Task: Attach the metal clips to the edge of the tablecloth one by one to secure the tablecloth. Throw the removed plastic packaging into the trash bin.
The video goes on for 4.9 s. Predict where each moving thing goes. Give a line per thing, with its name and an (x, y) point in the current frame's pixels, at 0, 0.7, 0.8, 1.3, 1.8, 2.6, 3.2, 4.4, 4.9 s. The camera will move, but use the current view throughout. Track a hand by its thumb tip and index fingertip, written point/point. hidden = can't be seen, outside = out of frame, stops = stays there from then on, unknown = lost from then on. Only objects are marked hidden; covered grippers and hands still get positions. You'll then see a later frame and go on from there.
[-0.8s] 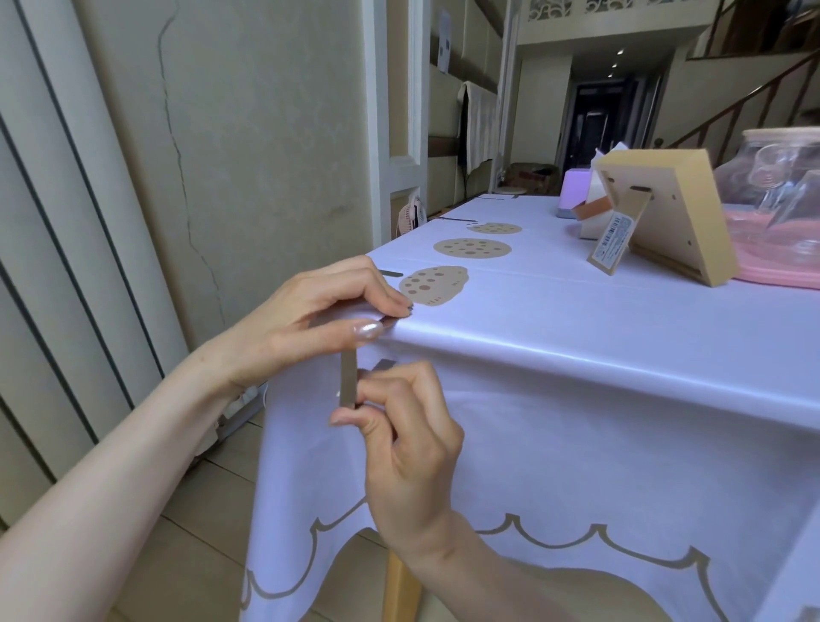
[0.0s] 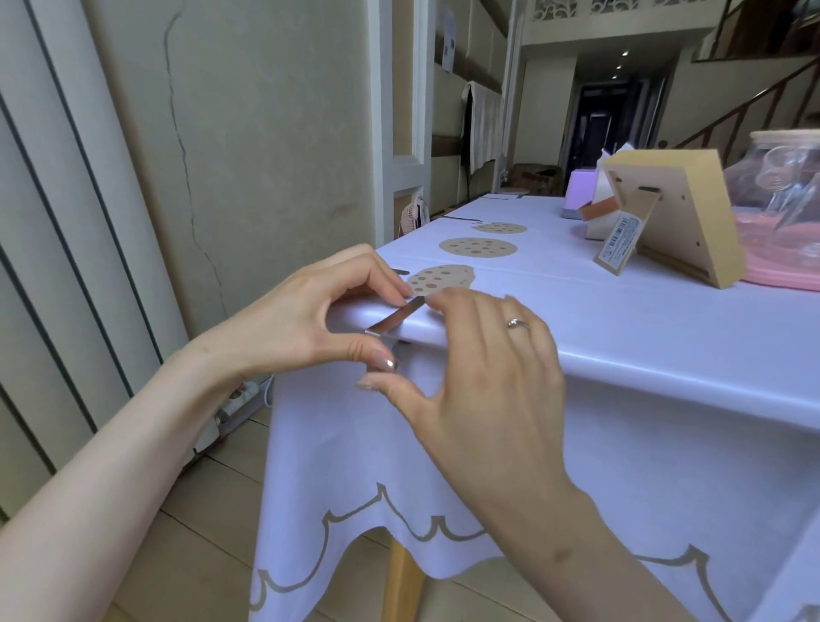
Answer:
metal tablecloth clip: (389, 324) (397, 323) (397, 321) (400, 317) (398, 323) (413, 307) stops
left hand: (402, 358)/(405, 308) (419, 333)/(390, 313) (419, 325)/(388, 310) (412, 326)/(423, 297) (421, 342)/(427, 301) (390, 397)/(431, 307) (432, 399)/(454, 352) outside outside
right hand: (364, 361)/(436, 309) (394, 356)/(406, 335) (404, 349)/(406, 328) (404, 369)/(430, 319) (439, 406)/(437, 315) (547, 384)/(496, 334) outside unknown

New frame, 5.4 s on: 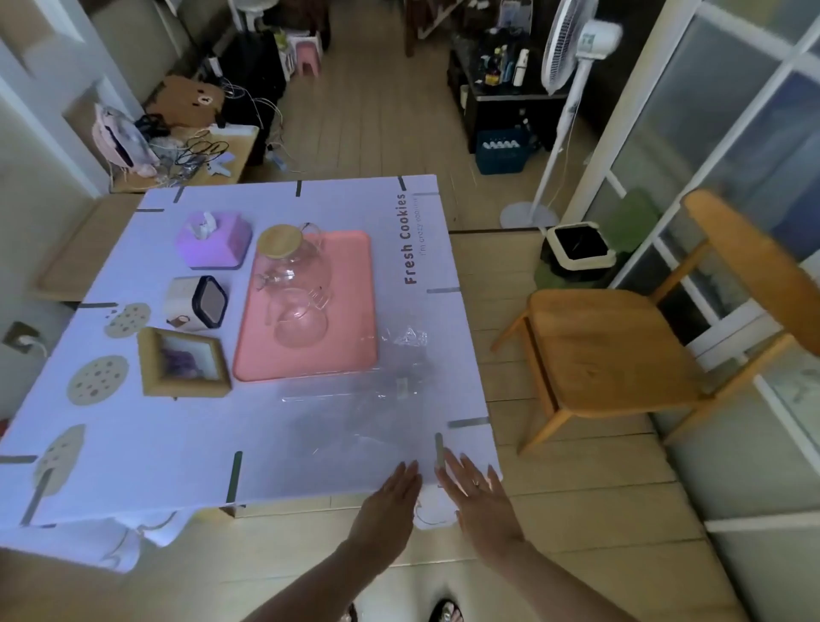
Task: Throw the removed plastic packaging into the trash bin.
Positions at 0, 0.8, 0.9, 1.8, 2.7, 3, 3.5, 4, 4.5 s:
clear plastic packaging: (372, 408) (384, 392) (390, 383) (554, 269) (643, 193) (655, 203) (623, 198) (599, 181) (593, 181)
left hand: (398, 564)/(411, 514) (377, 469)/(363, 397) (365, 435)/(365, 401) (574, 241)/(574, 243) (629, 181)/(638, 181) (683, 163)/(662, 187) (626, 181)/(626, 184) (598, 170)/(601, 169) (598, 168)/(593, 172)
right hand: (464, 546)/(440, 481) (436, 383)/(427, 349) (436, 383)/(427, 353) (589, 242)/(566, 254) (681, 186)/(681, 186) (686, 203)/(683, 206) (655, 206)/(675, 220) (606, 176)/(626, 177) (591, 176)/(601, 185)

